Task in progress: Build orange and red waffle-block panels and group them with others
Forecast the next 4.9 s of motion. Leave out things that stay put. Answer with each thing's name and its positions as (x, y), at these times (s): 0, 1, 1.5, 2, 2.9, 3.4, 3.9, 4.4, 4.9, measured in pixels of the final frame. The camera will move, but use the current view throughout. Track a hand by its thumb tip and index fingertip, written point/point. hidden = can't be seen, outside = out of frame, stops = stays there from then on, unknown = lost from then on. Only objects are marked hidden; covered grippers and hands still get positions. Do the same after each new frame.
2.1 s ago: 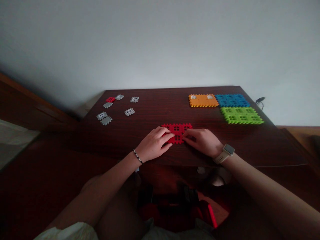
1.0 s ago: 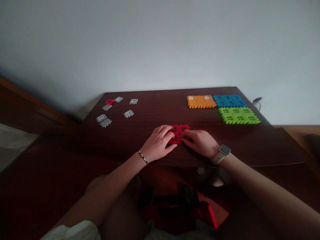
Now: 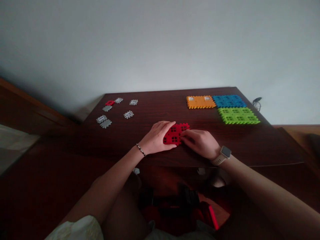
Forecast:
red waffle-block panel: (173, 135) (171, 135) (170, 134) (170, 134) (169, 138) (170, 141) (171, 141) (168, 138) (169, 134)
small red waffle tile: (110, 103) (110, 103) (110, 103) (110, 103) (110, 103) (112, 103) (108, 104) (101, 105) (159, 109)
left hand: (175, 145)/(177, 123) (174, 144)/(175, 126) (175, 145)/(175, 127) (177, 144)/(174, 128) (176, 142)/(174, 127) (172, 140)/(177, 137) (173, 141)/(182, 134) (176, 143)/(174, 124) (176, 145)/(173, 126)
right hand: (182, 138)/(181, 139) (183, 137)/(182, 139) (180, 135)/(180, 135) (158, 127)/(159, 127) (109, 101)/(107, 94) (108, 105)/(109, 96) unknown

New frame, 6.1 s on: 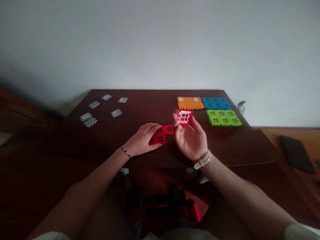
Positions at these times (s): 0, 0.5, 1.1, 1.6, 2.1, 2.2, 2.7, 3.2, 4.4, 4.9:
small red waffle tile: (185, 117) (183, 124) (169, 132) (168, 136) (172, 137) (172, 137) (174, 138) (174, 139) (174, 138) (170, 138)
right hand: (189, 116)/(175, 113) (189, 120)/(171, 115) (169, 145)/(172, 116) (169, 146)/(167, 125) (173, 144)/(171, 126) (173, 144)/(170, 128) (173, 145)/(170, 140) (171, 145)/(169, 140) (170, 144)/(168, 140) (170, 144)/(166, 135)

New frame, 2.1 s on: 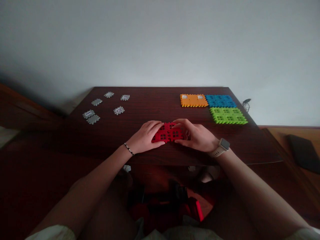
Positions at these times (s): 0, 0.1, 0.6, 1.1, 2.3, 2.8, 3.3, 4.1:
right hand: (176, 141)/(174, 124) (176, 142)/(174, 125) (176, 142)/(173, 137) (174, 142)/(172, 138) (173, 142)/(171, 137) (173, 141)/(169, 132) (174, 143)/(169, 124) (200, 139)/(197, 140)

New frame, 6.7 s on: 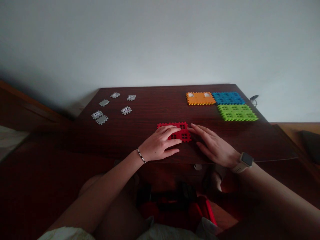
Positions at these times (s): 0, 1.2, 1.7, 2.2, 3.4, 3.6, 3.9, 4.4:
right hand: (198, 143)/(191, 126) (195, 145)/(188, 127) (191, 144)/(184, 132) (191, 145)/(183, 135) (189, 143)/(182, 135) (189, 143)/(182, 135) (189, 144)/(181, 133) (189, 144)/(180, 133)

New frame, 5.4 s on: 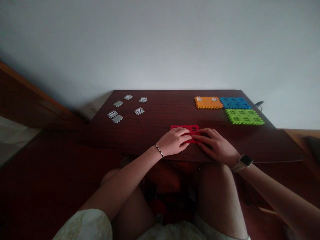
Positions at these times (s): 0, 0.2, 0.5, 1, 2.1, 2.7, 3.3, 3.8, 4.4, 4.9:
red waffle-block panel: (186, 134) (186, 134) (185, 134) (186, 134) (185, 134) (185, 133) (185, 132) (186, 132) (188, 122) (196, 108)
small red waffle tile: (195, 138) (195, 138) (196, 138) (196, 138) (196, 137) (196, 138) (196, 136) (196, 135) (197, 126) (206, 111)
left hand: (189, 143)/(191, 140) (189, 143)/(191, 140) (189, 142)/(192, 139) (189, 143)/(192, 140) (189, 142)/(192, 140) (189, 143)/(193, 137) (187, 143)/(189, 122) (186, 142)/(189, 121) (187, 131)/(190, 112) (196, 116)/(198, 99)
right hand: (200, 144)/(191, 136) (202, 145)/(191, 140) (201, 147)/(190, 142) (202, 144)/(195, 140) (205, 139)/(202, 138) (205, 139)/(201, 137) (204, 139)/(200, 136) (204, 140)/(199, 138) (205, 141)/(199, 140) (201, 143)/(196, 143)

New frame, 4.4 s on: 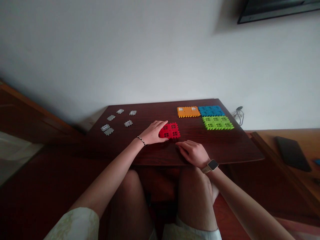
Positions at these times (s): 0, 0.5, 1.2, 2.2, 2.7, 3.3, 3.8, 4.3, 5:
red waffle-block panel: (167, 131) (175, 118) (187, 109) stops
small red waffle tile: (175, 134) (183, 120) (194, 111) (196, 112) stops
left hand: (168, 139)/(169, 122) (175, 125)/(176, 110) (187, 116)/(187, 103) (190, 117)/(190, 105) (190, 117)/(191, 105) (189, 119)/(190, 105) (188, 120)/(189, 104) (172, 121)/(169, 108) (159, 133)/(158, 125)

